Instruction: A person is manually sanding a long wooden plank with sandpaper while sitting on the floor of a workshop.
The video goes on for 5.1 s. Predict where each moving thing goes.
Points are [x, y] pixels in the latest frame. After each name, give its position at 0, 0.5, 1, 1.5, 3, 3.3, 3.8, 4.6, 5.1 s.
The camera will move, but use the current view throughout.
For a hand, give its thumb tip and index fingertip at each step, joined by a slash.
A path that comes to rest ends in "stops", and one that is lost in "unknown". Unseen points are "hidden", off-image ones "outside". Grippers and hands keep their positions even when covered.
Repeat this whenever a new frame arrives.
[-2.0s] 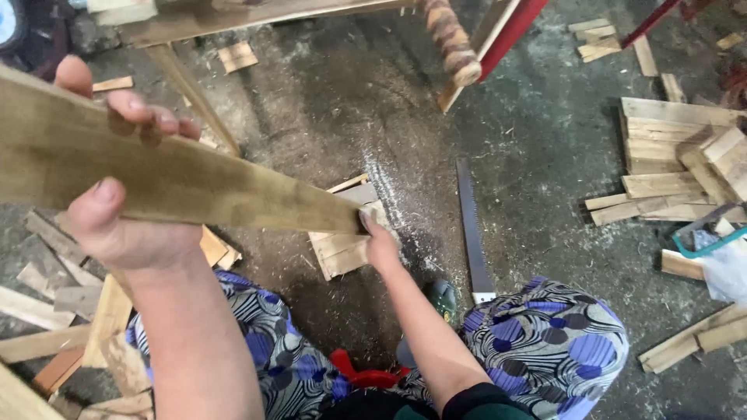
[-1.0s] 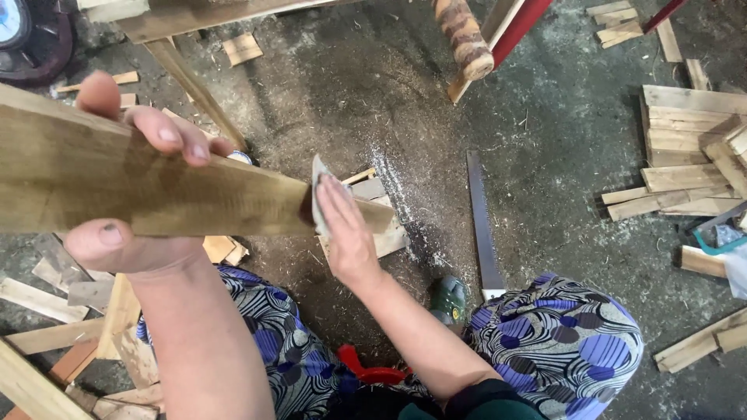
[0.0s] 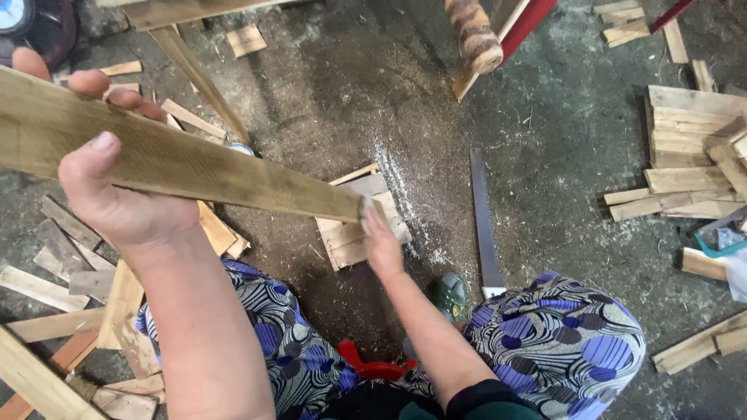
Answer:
long wooden plank: [169, 161] [176, 156] [337, 96] [509, 131] [177, 127] [177, 116] [166, 150] [172, 139] [174, 140]
piece of sandpaper: [366, 213] [330, 194] [392, 208] [385, 204] [333, 249] [380, 176] [371, 220] [364, 214] [375, 219]
left hand: [100, 138]/[22, 64] [114, 132]/[46, 61] [390, 176]/[370, 145] [387, 187]/[387, 162] [164, 124]/[163, 63] [215, 119]/[196, 66] [85, 144]/[108, 78] [136, 142]/[142, 67] [144, 109]/[111, 71]
right hand: [367, 225]/[359, 208] [348, 223]/[331, 198] [396, 224]/[387, 210] [386, 201]/[383, 188] [365, 245]/[374, 235] [389, 199]/[384, 176] [371, 218]/[368, 214] [368, 205]/[358, 201] [378, 233]/[374, 211]

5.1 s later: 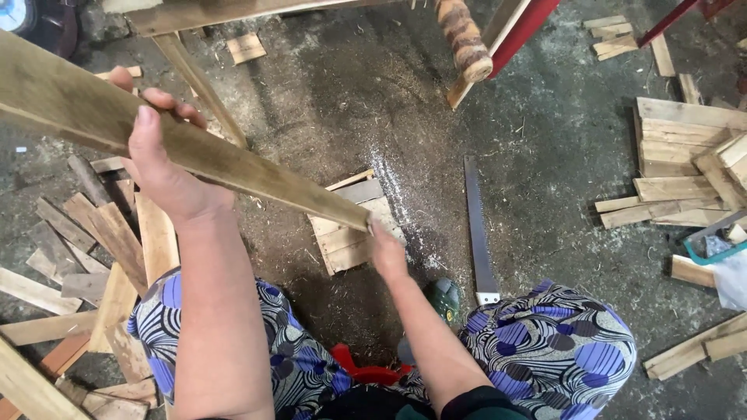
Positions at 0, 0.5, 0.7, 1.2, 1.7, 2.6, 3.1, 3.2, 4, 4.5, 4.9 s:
long wooden plank: [175, 142] [178, 152] [176, 155] [165, 153] [157, 144] [170, 148] [159, 126] [163, 120] [213, 130] [215, 122] [205, 118]
piece of sandpaper: [371, 224] [333, 206] [374, 223] [318, 206] [343, 185] [311, 174] [372, 220] [375, 219] [351, 184] [375, 217] [373, 220]
left hand: [148, 113]/[117, 76] [156, 120]/[117, 89] [161, 115]/[124, 91] [122, 169]/[118, 107] [179, 176]/[156, 103] [218, 199]/[199, 106] [102, 140]/[119, 78] [144, 132]/[158, 74] [300, 189]/[297, 97] [253, 142]/[232, 70] [235, 126]/[205, 88]
right hand: [374, 238]/[370, 216] [341, 219]/[333, 201] [381, 238]/[373, 213] [339, 249]/[318, 189] [355, 213]/[366, 190] [320, 230]/[315, 197] [376, 244]/[370, 230] [377, 243]/[372, 230] [334, 227]/[341, 187] [374, 218]/[374, 212] [374, 223]/[373, 214]

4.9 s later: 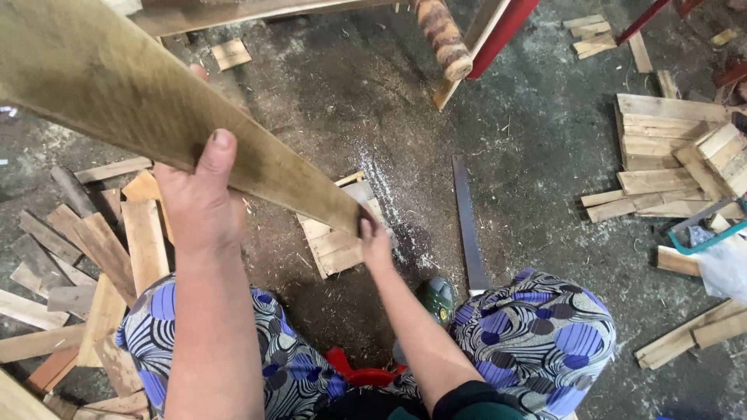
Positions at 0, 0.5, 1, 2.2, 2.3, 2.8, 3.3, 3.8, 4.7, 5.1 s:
long wooden plank: [187, 123] [163, 154] [151, 168] [160, 143] [154, 142] [170, 157] [173, 144] [172, 151] [157, 161] [152, 146]
piece of sandpaper: [364, 220] [354, 197] [292, 213] [348, 196] [322, 181] [361, 211] [359, 228] [297, 193] [301, 202] [379, 221]
left hand: [217, 130]/[185, 93] [109, 157]/[140, 135] [87, 134]/[54, 82] [177, 186]/[217, 93] [184, 203]/[235, 103] [161, 208]/[224, 107] [178, 158]/[181, 78] [123, 150]/[155, 83] [98, 136]/[108, 110] [103, 125]/[117, 96]
right hand: [365, 224]/[364, 215] [361, 203]/[357, 199] [300, 239]/[288, 220] [345, 202]/[346, 170] [324, 212]/[320, 176] [363, 217]/[356, 202] [357, 232]/[361, 229] [301, 230]/[289, 206] [322, 231]/[306, 209] [384, 232]/[383, 237]

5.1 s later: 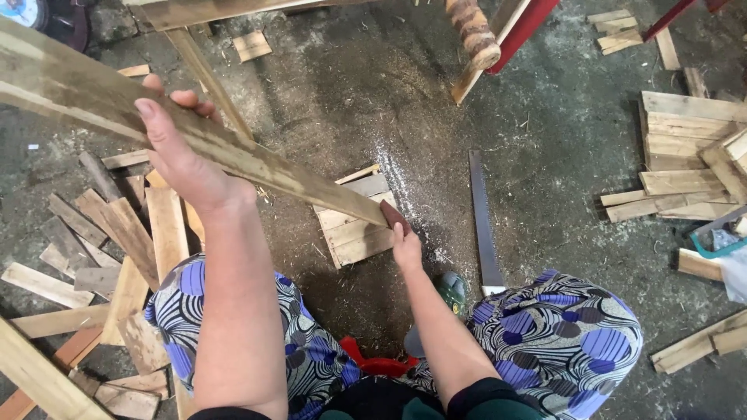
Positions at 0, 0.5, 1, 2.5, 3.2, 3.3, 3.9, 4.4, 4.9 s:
long wooden plank: [187, 131] [193, 112] [209, 113] [176, 117] [181, 136] [181, 135] stops
piece of sandpaper: [393, 216] [327, 189] [370, 207] [361, 217] [342, 188] stops
left hand: [144, 109]/[155, 80] [203, 126]/[220, 67] [207, 127]/[231, 64] [200, 96]/[178, 77] [225, 120]/[163, 105] [223, 120]/[161, 104] [240, 120]/[174, 102] [245, 121]/[183, 102] [251, 125]/[182, 107]
right hand: [398, 226]/[397, 232] [325, 218]/[316, 197] [372, 204]/[372, 193] [362, 219]/[356, 217] [343, 215]/[338, 199] [326, 227]/[337, 204] [332, 218]/[339, 207] [348, 212]/[347, 207] [341, 217]/[344, 213]

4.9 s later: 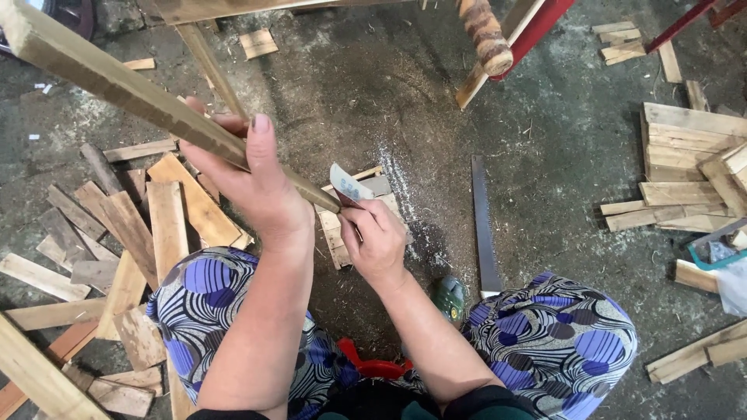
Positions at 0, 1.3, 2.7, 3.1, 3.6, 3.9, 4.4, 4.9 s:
long wooden plank: [193, 126] [202, 114] [218, 120] [222, 97] [397, 90] [485, 169] [348, 173] [257, 106]
piece of sandpaper: [349, 189] [337, 179] [373, 196] [349, 175] [388, 203] [391, 177] [383, 203] [375, 205]
left hand: [259, 122]/[190, 101] [249, 126]/[210, 67] [261, 151]/[253, 70] [293, 132]/[264, 55] [392, 181]/[383, 163] [387, 195]/[379, 179] [387, 208]/[381, 210] [379, 161]/[358, 99]
right hand: [343, 216]/[347, 213] [353, 216]/[334, 183] [375, 191]/[366, 188] [353, 198]/[346, 176] [395, 220]/[390, 201] [389, 211]/[397, 194] [410, 188]/[395, 194] [400, 185]/[379, 193]

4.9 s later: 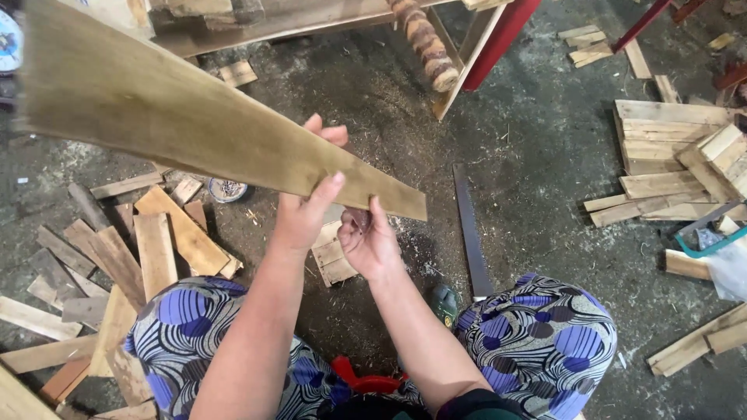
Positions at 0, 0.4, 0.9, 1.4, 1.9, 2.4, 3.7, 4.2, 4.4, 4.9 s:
long wooden plank: [228, 134] [187, 148] [216, 122] [194, 129] [184, 135] [178, 144] [196, 132] [202, 136] [197, 135] [189, 132]
piece of sandpaper: [356, 218] [303, 260] [373, 198] [324, 203] [316, 204] [362, 243] [368, 228] [366, 223] [353, 209] [363, 228]
left hand: [343, 175]/[318, 119] [199, 151]/[211, 105] [287, 159]/[258, 117] [277, 161]/[241, 118] [269, 150]/[217, 112] [239, 141]/[199, 112] [275, 184]/[277, 114] [266, 190]/[290, 122] [270, 190]/[289, 123] [240, 152]/[236, 104]
right hand: [378, 197]/[359, 207] [324, 267]/[322, 258] [384, 213]/[386, 194] [320, 228]/[322, 209] [313, 238]/[309, 202] [361, 264]/[361, 238] [366, 236]/[366, 227] [367, 228]/[367, 206] [354, 221]/[356, 194] [363, 245]/[362, 230]

